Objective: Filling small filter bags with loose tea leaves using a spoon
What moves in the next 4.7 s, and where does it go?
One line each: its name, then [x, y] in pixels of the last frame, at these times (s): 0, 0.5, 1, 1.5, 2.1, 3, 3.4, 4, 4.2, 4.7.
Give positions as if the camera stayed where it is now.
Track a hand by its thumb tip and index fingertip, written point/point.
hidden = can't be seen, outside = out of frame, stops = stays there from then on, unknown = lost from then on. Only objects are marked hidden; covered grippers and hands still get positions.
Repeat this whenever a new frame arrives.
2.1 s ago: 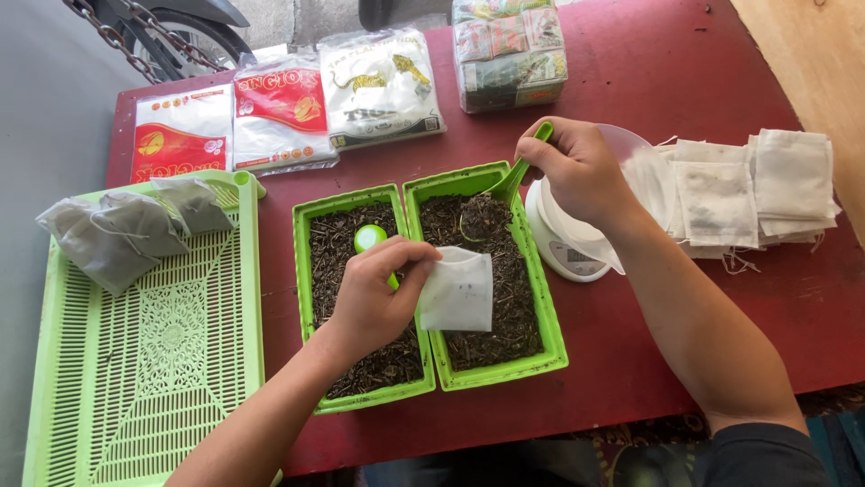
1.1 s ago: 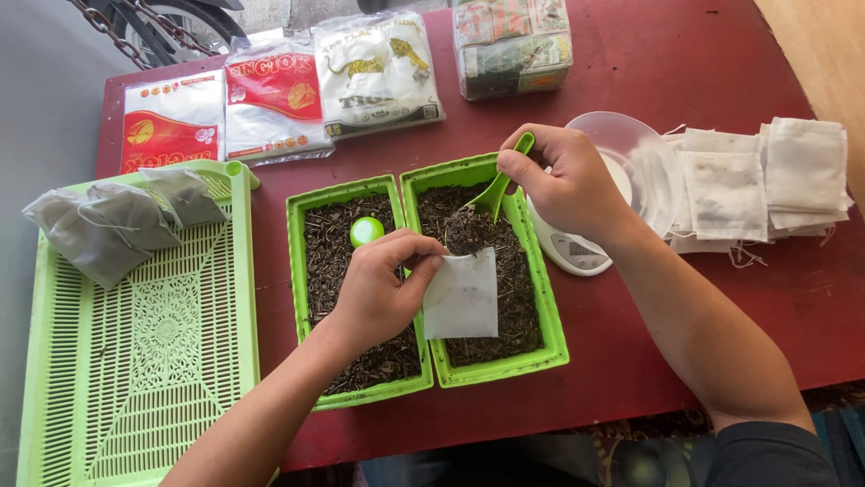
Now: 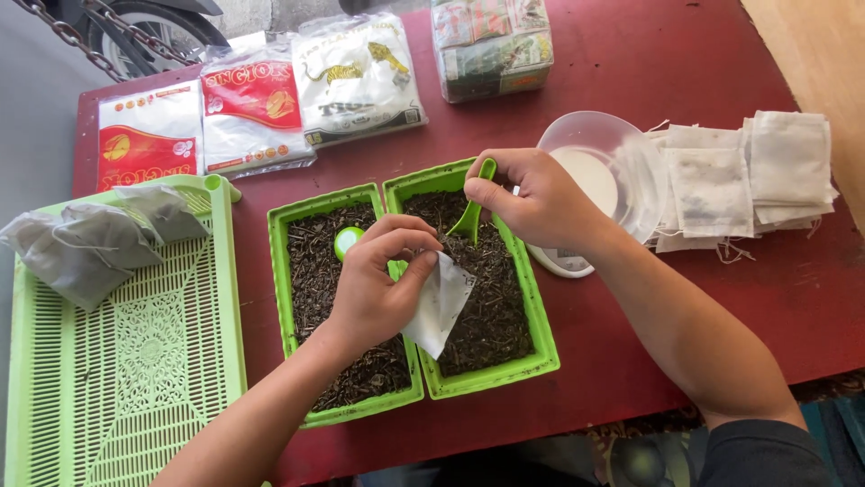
green plastic spoon: [470, 216] [468, 196] [461, 196] [478, 191] [444, 215] [460, 205] [476, 185] [469, 216] [478, 206] [464, 202]
white filter bag: [438, 303] [436, 290] [437, 282] [452, 263] [439, 278] [442, 260] [436, 255] stops
left hand: [434, 249]/[440, 249] [436, 238]/[441, 231] [432, 237]/[435, 232] [447, 224]/[451, 223] [421, 243]/[421, 243] [415, 238]/[417, 237] [409, 240]/[411, 243] [407, 236]/[409, 241] [408, 234]/[409, 237] [405, 231]/[406, 235]
right hand: [466, 183]/[468, 201] [467, 157]/[466, 176] [461, 169]/[464, 177] [481, 162]/[492, 171] [453, 220]/[468, 213] [484, 226]/[491, 217] [485, 162]/[495, 168] [474, 207]/[480, 196] [471, 206]/[475, 196] [474, 204]/[470, 201]

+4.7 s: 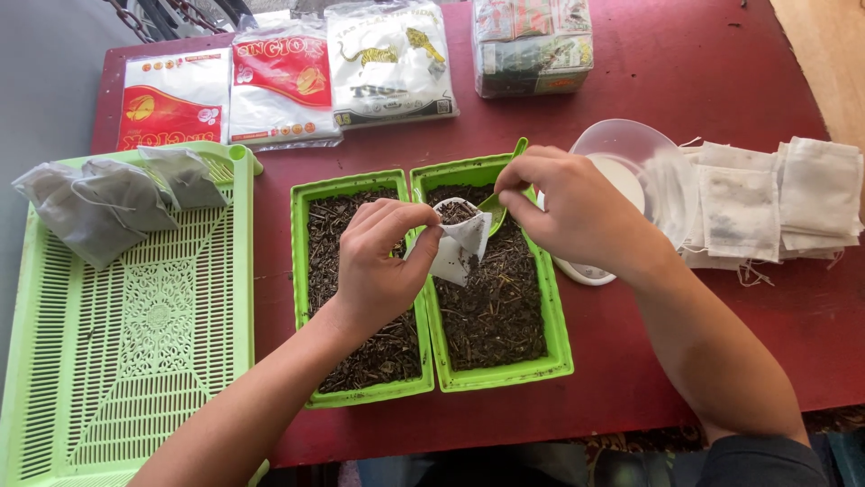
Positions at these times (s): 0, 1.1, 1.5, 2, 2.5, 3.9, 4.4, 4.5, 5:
white filter bag: [459, 245] [470, 230] [471, 230] [469, 226] [469, 228] [467, 232] [465, 229] stops
right hand: [506, 201]/[501, 197] [493, 236]/[479, 195] [555, 210]/[573, 210] [546, 204]/[562, 218] [544, 209]/[566, 222] [508, 179]/[504, 152] [487, 182]/[488, 162] [483, 194]/[484, 179] [491, 190]/[502, 195]

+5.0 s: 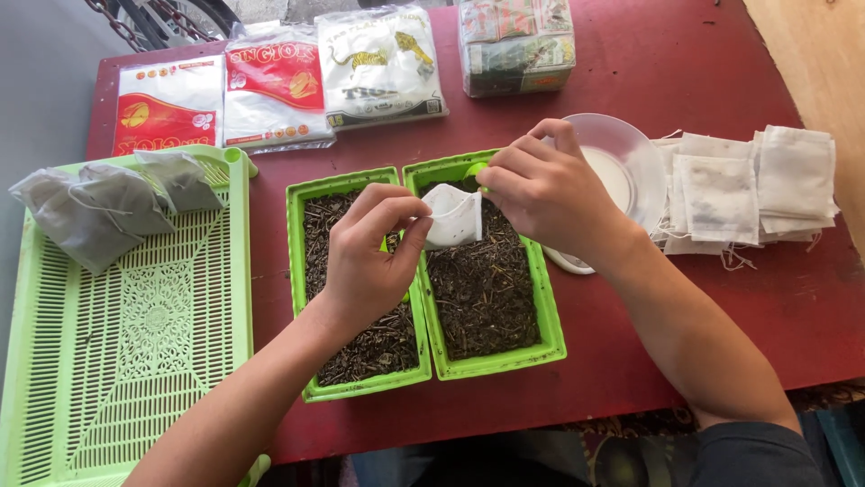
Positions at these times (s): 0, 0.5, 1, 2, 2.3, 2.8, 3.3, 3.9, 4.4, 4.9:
green plastic spoon: [477, 170] [458, 181] [461, 190] [499, 198] [505, 185] [521, 164] [534, 147] [525, 160] [515, 155] [505, 163]
white filter bag: [453, 216] [473, 222] [467, 227] [458, 219] [466, 232] [470, 236] [467, 229] [473, 233] [469, 233] [464, 238]
left hand: [426, 212]/[428, 213] [437, 217]/[435, 212] [440, 221]/[438, 218] [432, 216]/[432, 214] [439, 229]/[442, 228] [443, 234]/[445, 236] [441, 229]/[445, 234] [450, 231]/[456, 230] [450, 230]/[454, 231] [445, 224]/[449, 226]
right hand: [481, 180]/[491, 185] [487, 177]/[473, 189] [486, 194]/[477, 194] [485, 184]/[493, 188] [513, 147]/[512, 161] [550, 114]/[537, 132] [571, 95]/[566, 115] [553, 106]/[548, 129] [548, 112]/[548, 126] [520, 162]/[519, 157]

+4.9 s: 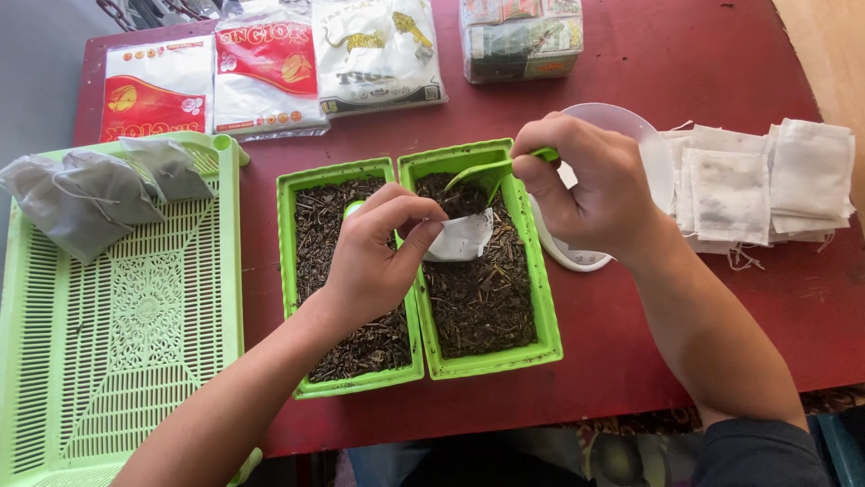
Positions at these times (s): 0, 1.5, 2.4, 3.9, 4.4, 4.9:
green plastic spoon: [495, 170] hidden hidden [523, 168] [505, 156] [500, 145]
white filter bag: [459, 237] [447, 215] [448, 221] stops
left hand: [439, 221]/[444, 224] [427, 210]/[434, 211] [417, 219]/[425, 222] [413, 231]/[421, 226] [418, 224]/[425, 223] [422, 218]/[431, 220]
right hand: [518, 159]/[518, 154] [491, 167]/[493, 166] [477, 194]/[485, 198] [554, 95]/[539, 123] [547, 85]/[530, 116] [553, 71]/[539, 106]

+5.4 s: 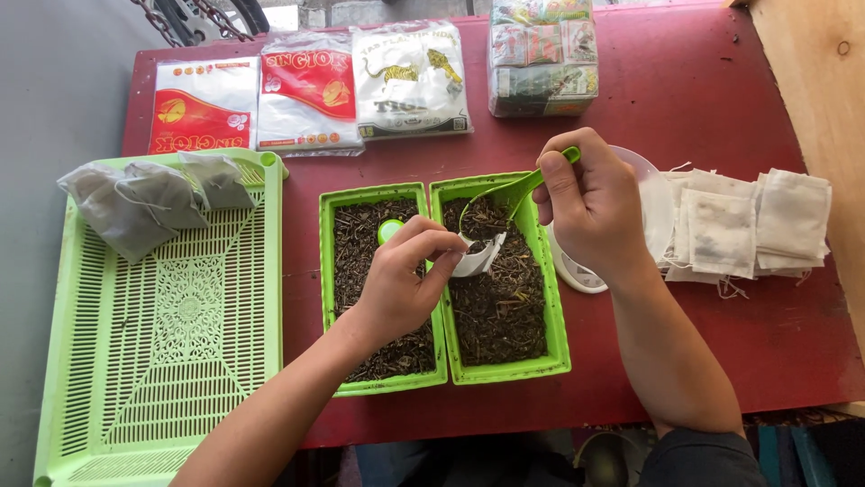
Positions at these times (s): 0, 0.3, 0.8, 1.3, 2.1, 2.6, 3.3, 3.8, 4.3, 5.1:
green plastic spoon: [514, 191] [506, 199] [493, 217] [517, 214] [517, 217] [509, 206] [527, 182] stops
left hand: [458, 247]/[464, 247] [456, 246]/[461, 245] [459, 246]/[462, 247] [458, 248]/[461, 249] [447, 241]/[451, 244] [452, 241]/[454, 244] [446, 238]/[446, 226] [467, 250]/[458, 238] [485, 278]/[478, 255] [446, 235]/[453, 255]
right hand: [553, 149]/[544, 168] [537, 166]/[531, 181] [510, 229]/[500, 220] [530, 205]/[528, 205] [528, 199]/[525, 191] [533, 176]/[523, 155] [511, 241]/[510, 244] [513, 230]/[513, 232] [500, 228]/[498, 232] [471, 238]/[469, 238]

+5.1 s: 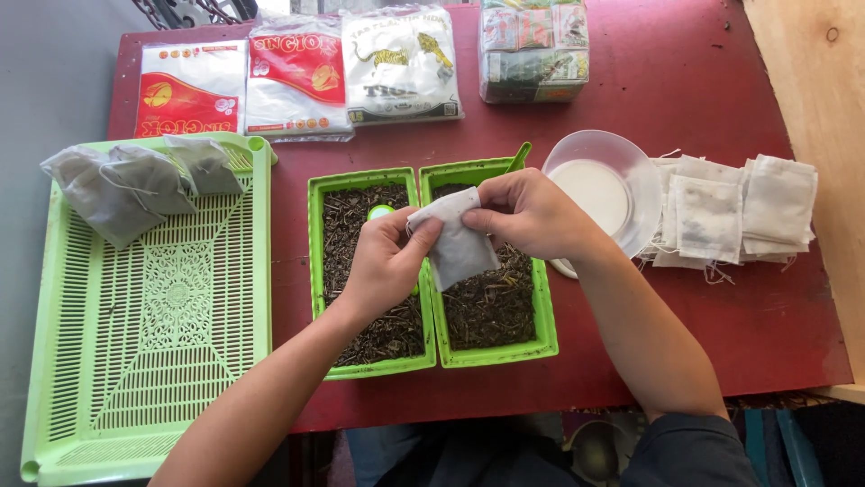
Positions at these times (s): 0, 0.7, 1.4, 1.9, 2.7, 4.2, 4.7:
white filter bag: [456, 239] [453, 234] [448, 221] [449, 212] [456, 232] [451, 243] [456, 254]
left hand: [437, 217]/[444, 237] [465, 241]/[462, 233] [459, 228]/[453, 219] [462, 239]/[457, 234] [455, 217]/[460, 223] [431, 218]/[445, 245] [443, 221]/[463, 207]
right hand: [462, 221]/[460, 221] [455, 242]/[449, 229] [454, 256]/[450, 227] [462, 236]/[455, 223] [465, 211]/[470, 229] [455, 217]/[458, 226] [459, 242]/[462, 244]

